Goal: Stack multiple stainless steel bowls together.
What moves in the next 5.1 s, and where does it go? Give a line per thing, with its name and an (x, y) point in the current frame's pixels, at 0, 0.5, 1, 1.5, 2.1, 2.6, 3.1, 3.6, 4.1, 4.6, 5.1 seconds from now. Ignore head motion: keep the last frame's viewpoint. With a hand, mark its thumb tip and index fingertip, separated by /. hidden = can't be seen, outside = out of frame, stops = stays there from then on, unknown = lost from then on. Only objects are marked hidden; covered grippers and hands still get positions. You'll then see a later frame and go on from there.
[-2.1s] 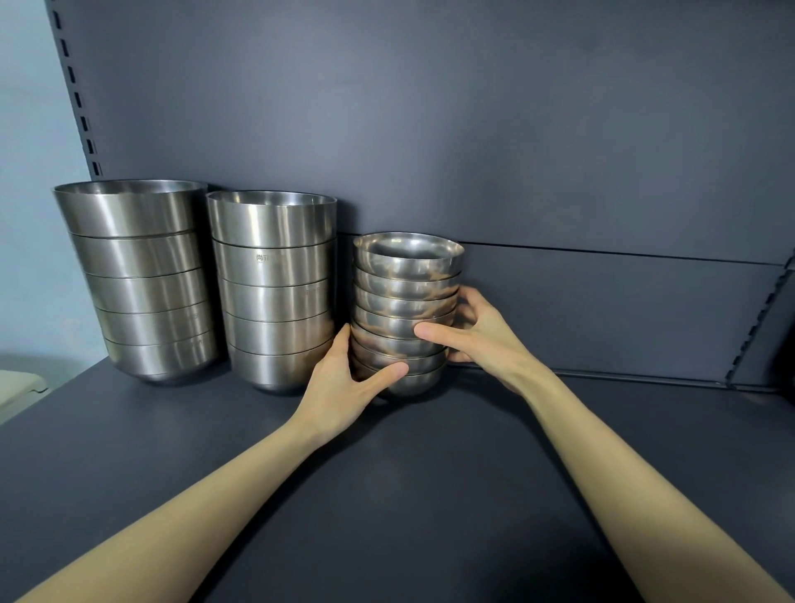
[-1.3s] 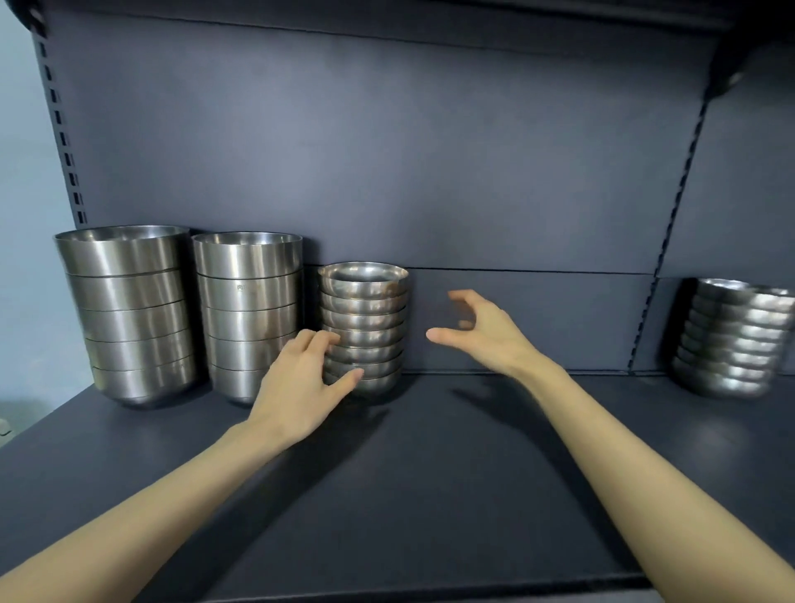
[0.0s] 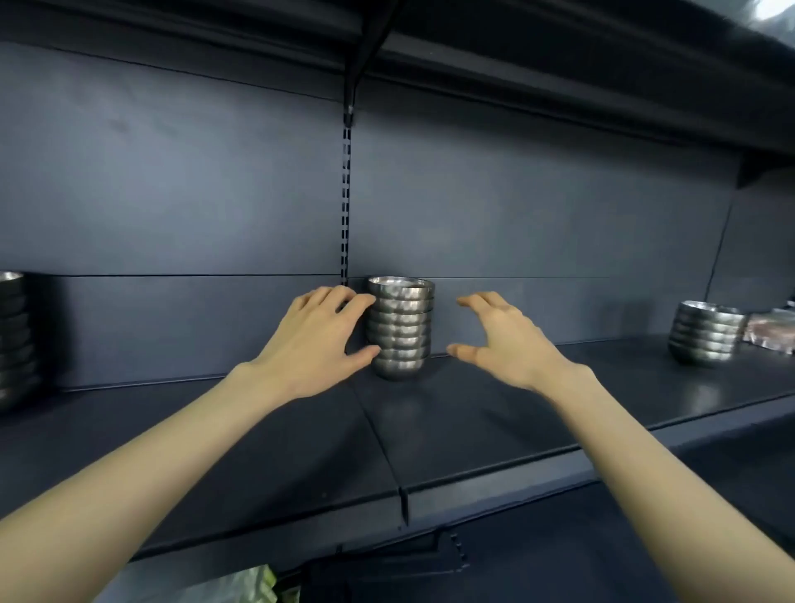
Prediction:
stack of seven small steel bowls: (400, 326) (400, 326) (400, 326) (401, 324) (400, 324) (401, 324) (401, 323) (403, 323) (408, 317) (356, 334) (123, 378)
left hand: (381, 339)/(375, 285) (414, 318)/(383, 278) (426, 313)/(371, 293) (419, 312)/(377, 296) (412, 312)/(379, 298) (416, 313)/(377, 296) (415, 320)/(374, 294) (415, 322)/(372, 293) (423, 316)/(377, 283) (378, 336)/(307, 289) (117, 388)/(47, 319)
right hand: (446, 342)/(456, 292) (441, 336)/(444, 298) (428, 347)/(424, 307) (417, 354)/(415, 314) (417, 356)/(411, 322) (415, 355)/(411, 321) (414, 358)/(412, 322) (418, 354)/(413, 319) (421, 354)/(417, 312) (374, 387)/(372, 327) (137, 454)/(179, 368)

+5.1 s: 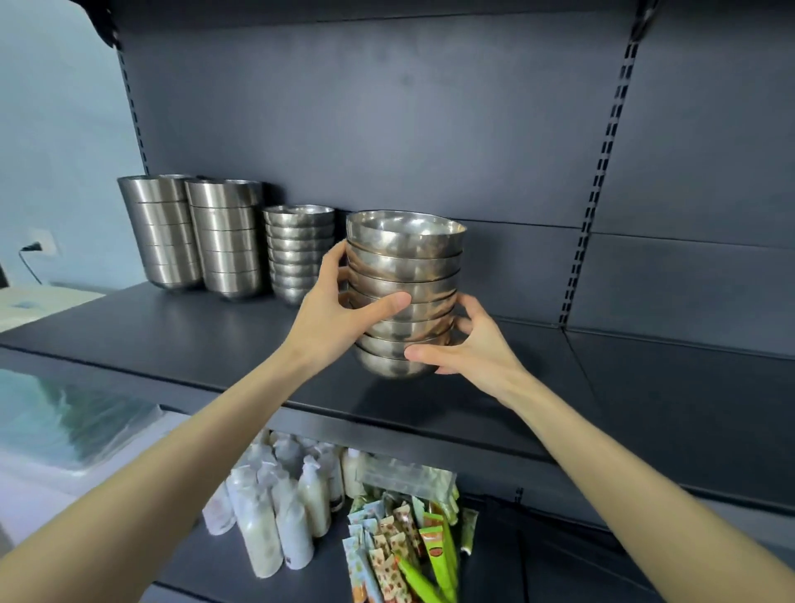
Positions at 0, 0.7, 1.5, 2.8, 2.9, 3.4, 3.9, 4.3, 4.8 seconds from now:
stack of seven small steel bowls: (402, 293) (365, 267) (372, 264) stops
left hand: (406, 298)/(364, 239) (357, 263)/(337, 227) (360, 258)/(342, 232) (359, 258)/(340, 232) (360, 258)/(339, 232) (359, 259)/(337, 236) (337, 253)/(336, 225) (406, 298)/(418, 242) outside
right hand: (406, 353)/(435, 294) (357, 302)/(391, 265) (359, 293)/(398, 267) (357, 291)/(396, 262) (356, 291)/(395, 262) (358, 294)/(396, 263) (401, 272)/(427, 233) (492, 314)/(524, 256) outside

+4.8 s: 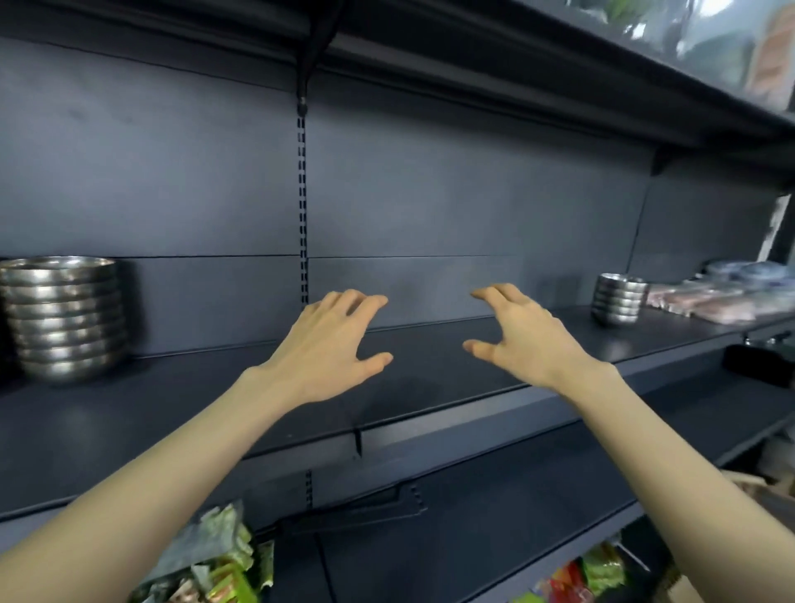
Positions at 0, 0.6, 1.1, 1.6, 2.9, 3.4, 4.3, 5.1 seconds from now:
stack of five small steel bowls: (619, 300) (619, 300) (619, 300) (619, 300) (608, 287) (576, 320) (313, 317) (186, 328)
left hand: (396, 349)/(388, 287) (550, 300)/(544, 263) (613, 292)/(608, 265) (638, 310)/(596, 279) (641, 306)/(591, 289) (623, 347)/(555, 321) (356, 353)/(293, 327) (191, 361)/(158, 332)
right hand: (463, 337)/(472, 285) (595, 298)/(599, 265) (648, 297)/(650, 270) (645, 300)/(648, 278) (641, 290)/(616, 270) (622, 324)/(577, 297) (353, 314)/(315, 278) (195, 325)/(207, 297)

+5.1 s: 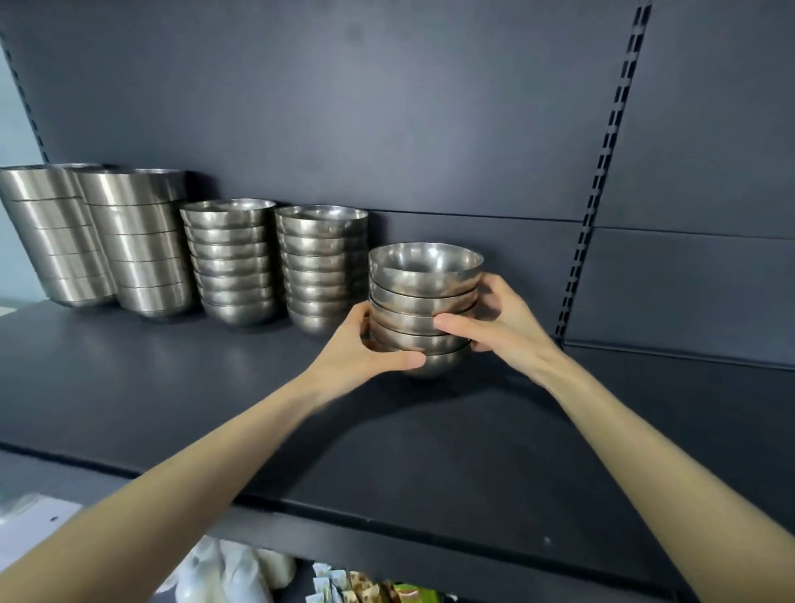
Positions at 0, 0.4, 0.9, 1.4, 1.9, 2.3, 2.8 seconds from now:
stack of five small steel bowls: (424, 310) (424, 305) (421, 304) (418, 297) stops
left hand: (424, 362)/(393, 307) (418, 350)/(398, 306) (411, 348)/(394, 298) (410, 336)/(378, 298) (404, 329)/(376, 297) (402, 328)/(384, 305) (397, 325)/(373, 295)
right hand: (437, 317)/(454, 274) (427, 310)/(454, 273) (425, 316)/(452, 279) (417, 305)/(449, 271) stops

